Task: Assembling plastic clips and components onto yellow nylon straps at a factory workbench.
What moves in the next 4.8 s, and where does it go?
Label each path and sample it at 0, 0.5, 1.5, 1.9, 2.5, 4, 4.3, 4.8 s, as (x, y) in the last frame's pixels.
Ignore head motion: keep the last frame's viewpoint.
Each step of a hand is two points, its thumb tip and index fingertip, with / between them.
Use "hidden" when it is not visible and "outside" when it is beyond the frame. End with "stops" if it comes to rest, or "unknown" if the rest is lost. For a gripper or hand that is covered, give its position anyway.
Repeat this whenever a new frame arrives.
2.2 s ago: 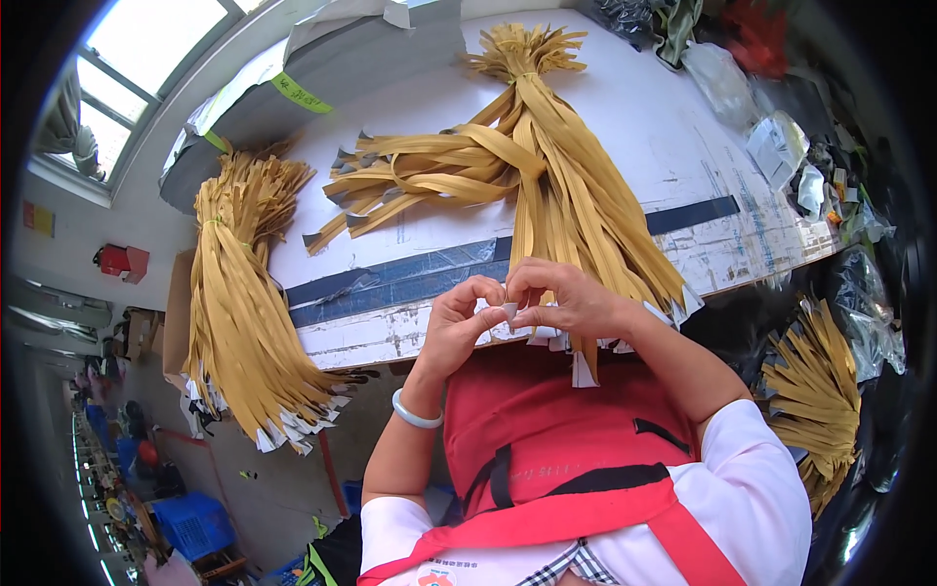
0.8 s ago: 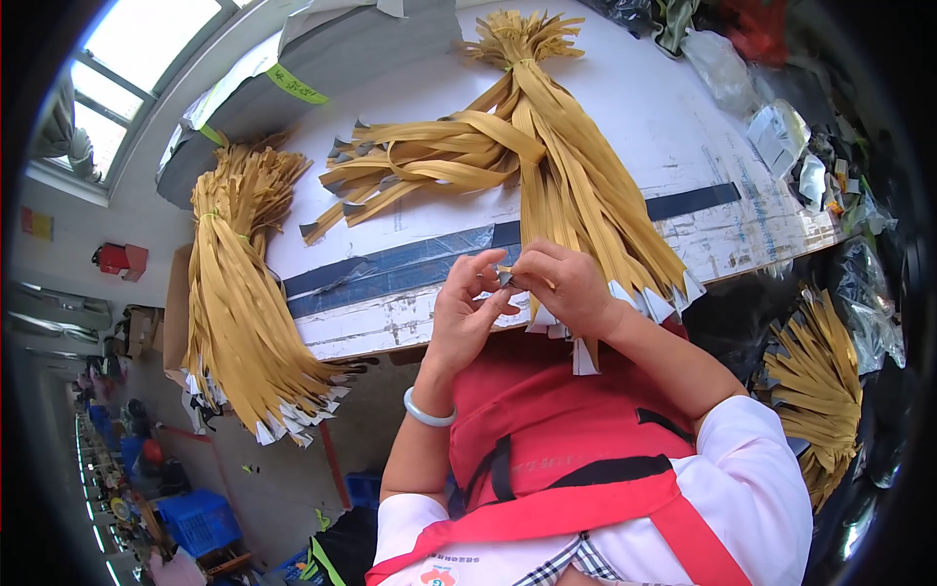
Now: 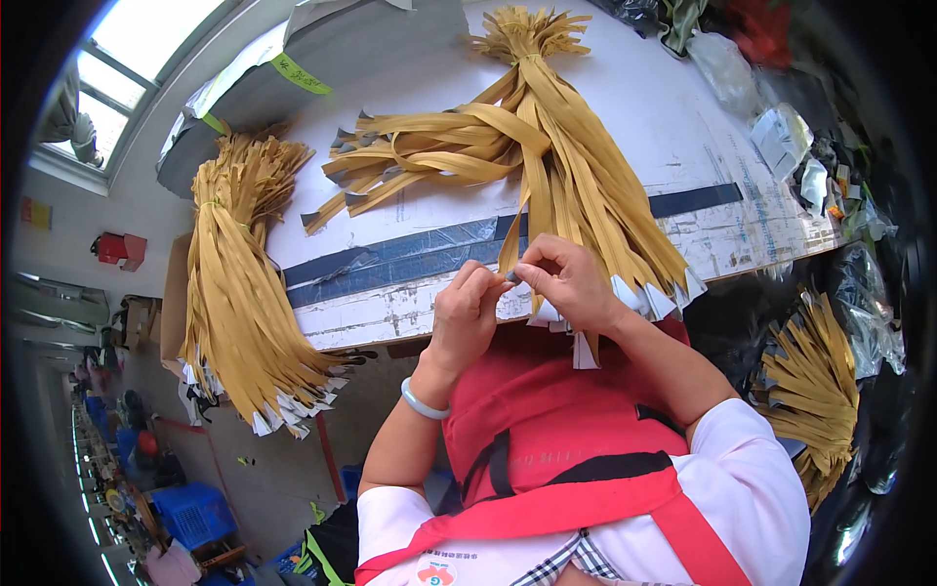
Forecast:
yellow strap with gray tip: hidden hidden (543, 181) (530, 165) (521, 145) (523, 155) (516, 162) hidden
left hand: (497, 284)/(497, 283) (478, 280)/(473, 284) (534, 300)/(536, 293) (531, 295)/(533, 289) (541, 274)/(540, 261) (532, 275)/(518, 280) (541, 284)/(530, 256) (356, 275)/(354, 266)
right hand: (522, 266)/(530, 269) (515, 259)/(522, 269) (574, 304)/(569, 292) (564, 294)/(561, 287) (557, 264)/(559, 258) (578, 224)/(583, 232) (574, 236)/(581, 246) (591, 268)/(592, 270)

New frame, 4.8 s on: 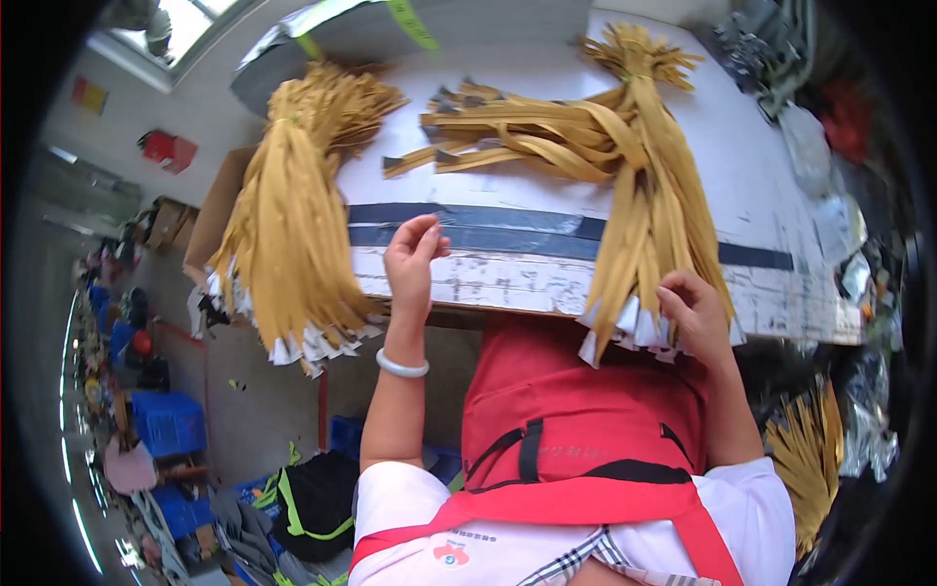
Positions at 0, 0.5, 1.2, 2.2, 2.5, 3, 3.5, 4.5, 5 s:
yellow strap with gray tip: (627, 227) (637, 238) (638, 242) (639, 211) (637, 209) (633, 223) hidden hidden hidden
yellow strap with gray tip: hidden hidden hidden hidden hidden hidden (625, 219) (634, 201) (637, 203)
left hand: (438, 229)/(437, 219) (593, 349)/(596, 346) (588, 350)/(595, 337) (594, 320)/(596, 318) (591, 326)/(597, 311) (590, 340)/(583, 337) (549, 299)/(553, 292) (587, 290)/(584, 286) (573, 284)/(582, 268)
right hand: (662, 292)/(662, 294) (638, 334)/(640, 330) (601, 374)/(603, 366) (608, 322)/(613, 314) (615, 321)/(615, 314) (622, 327)/(628, 330) (590, 319)/(591, 311) (597, 292)/(609, 291) (605, 282)/(605, 277)

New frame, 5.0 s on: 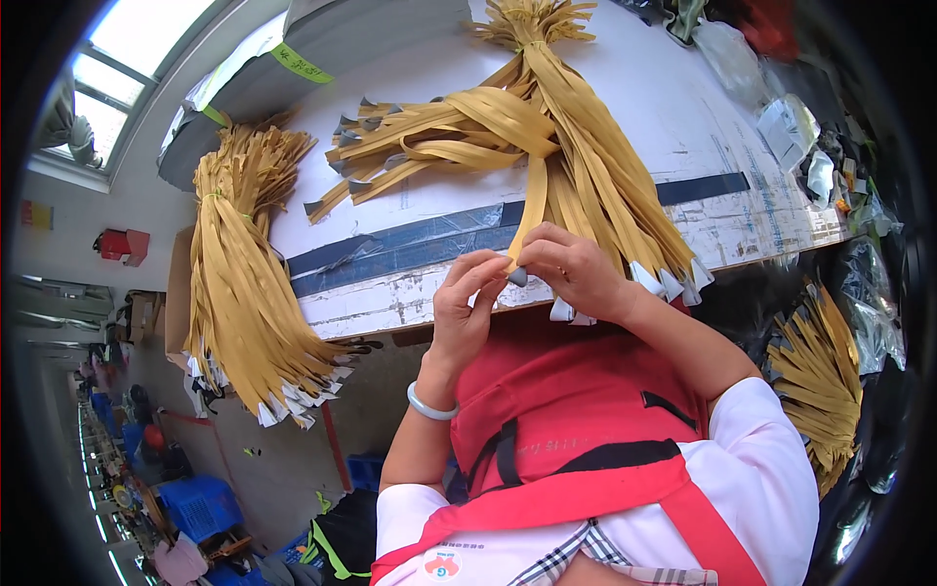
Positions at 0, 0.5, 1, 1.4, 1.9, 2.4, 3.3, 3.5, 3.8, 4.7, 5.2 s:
yellow strap with gray tip: hidden hidden hidden (552, 183) (557, 177) (552, 181) (550, 182) (547, 176) (546, 181) (518, 173) hidden
left hand: (498, 279)/(500, 260) (510, 288)/(508, 292) (478, 294)/(480, 288) (584, 315)/(593, 308) (555, 300)/(552, 292) (547, 281)/(544, 277) (516, 265)/(513, 265) (545, 284)/(542, 286) (525, 270)/(524, 246) (434, 252)/(426, 245) (544, 289)/(545, 273)
right hand: (529, 267)/(526, 262) (530, 259)/(539, 261) (576, 251)/(587, 250) (592, 259)/(601, 256) (564, 296)/(564, 279) (558, 288)/(565, 279) (529, 282)/(541, 273) (548, 231)/(555, 226) (540, 252)/(540, 250) (576, 246)/(579, 257) (571, 285)/(578, 278)

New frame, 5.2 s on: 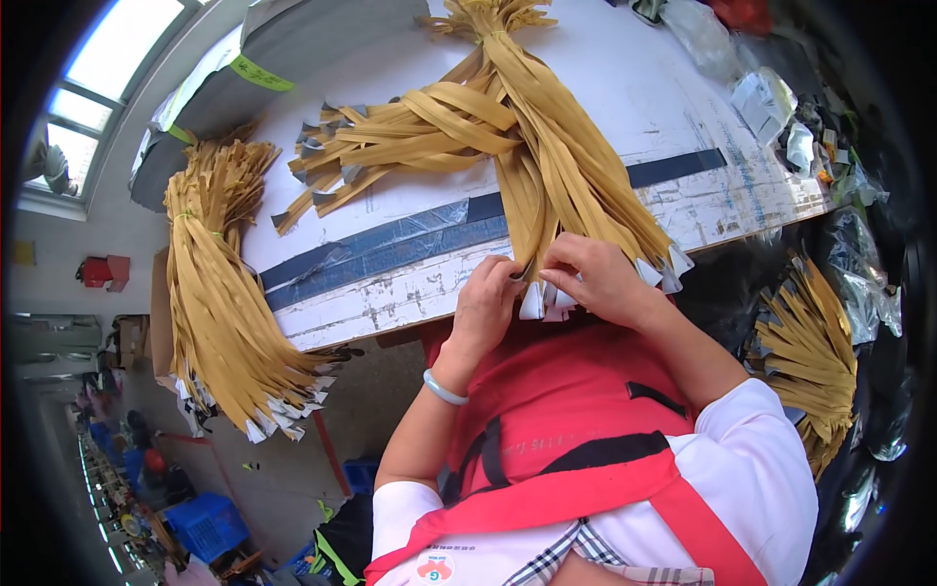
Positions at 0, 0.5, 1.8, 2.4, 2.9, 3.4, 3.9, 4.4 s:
yellow strap with gray tip: (512, 183) (513, 166) (506, 162) (491, 158) (452, 169) stops
left hand: (519, 283)/(520, 267) (517, 273)/(504, 263) (493, 248)/(484, 248) (439, 247)/(435, 255) (534, 328)/(531, 312) (510, 316)/(500, 291) (501, 302)/(494, 294) (485, 288)/(479, 285)
right hand: (546, 277)/(553, 270) (523, 271)/(522, 257) (501, 235)/(506, 232) (575, 175)/(582, 189) (522, 306)/(523, 297) (517, 301)/(516, 291) (509, 297)/(513, 294) (503, 278)/(502, 275)

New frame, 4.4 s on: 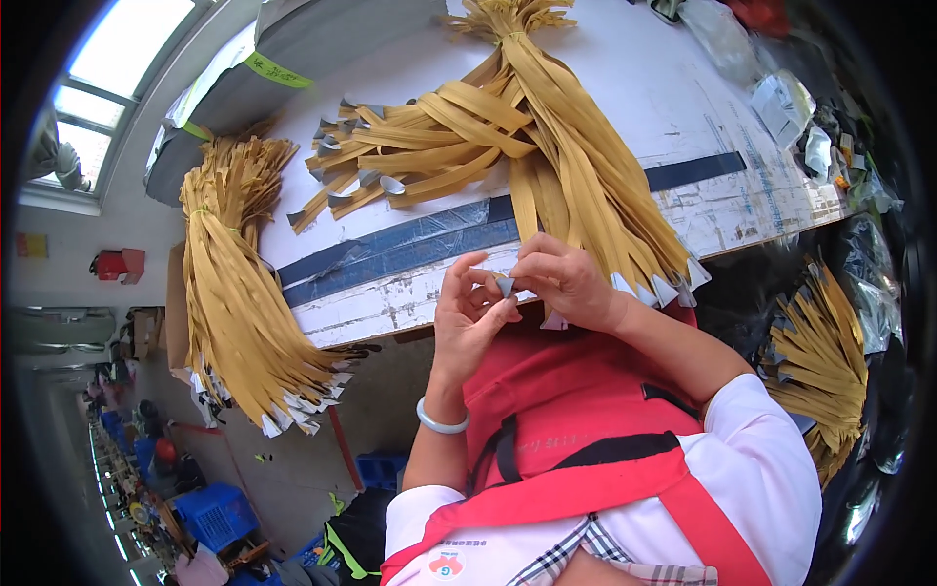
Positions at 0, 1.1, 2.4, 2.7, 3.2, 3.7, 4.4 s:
left hand: (501, 291)/(494, 289) (541, 324)/(540, 316) (535, 303)/(527, 298) (519, 283)/(510, 284) (527, 298)/(523, 295) (483, 303)/(483, 295) (537, 297)/(537, 289)
right hand: (519, 282)/(518, 279) (562, 298)/(564, 289) (543, 297)/(548, 290) (535, 283)/(540, 280) (539, 283)/(544, 287) (569, 304)/(568, 300) (549, 293)/(552, 289)

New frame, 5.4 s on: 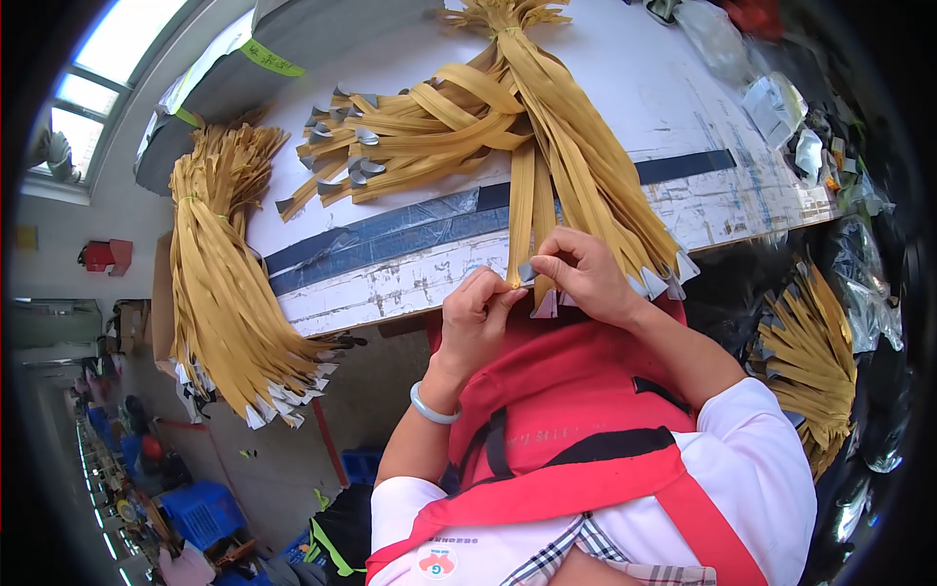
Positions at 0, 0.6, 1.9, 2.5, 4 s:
yellow strap with gray tip: (543, 190) (543, 197) (526, 174) (530, 172) hidden
left hand: (518, 290)/(508, 293) (517, 317)/(519, 307) (509, 298)/(502, 289) (500, 274)/(491, 265) (519, 313)/(515, 310)
right hand: (533, 265)/(540, 268) (537, 318)/(533, 308) (519, 300)/(523, 295) (512, 263)/(513, 255) (532, 304)/(530, 293)

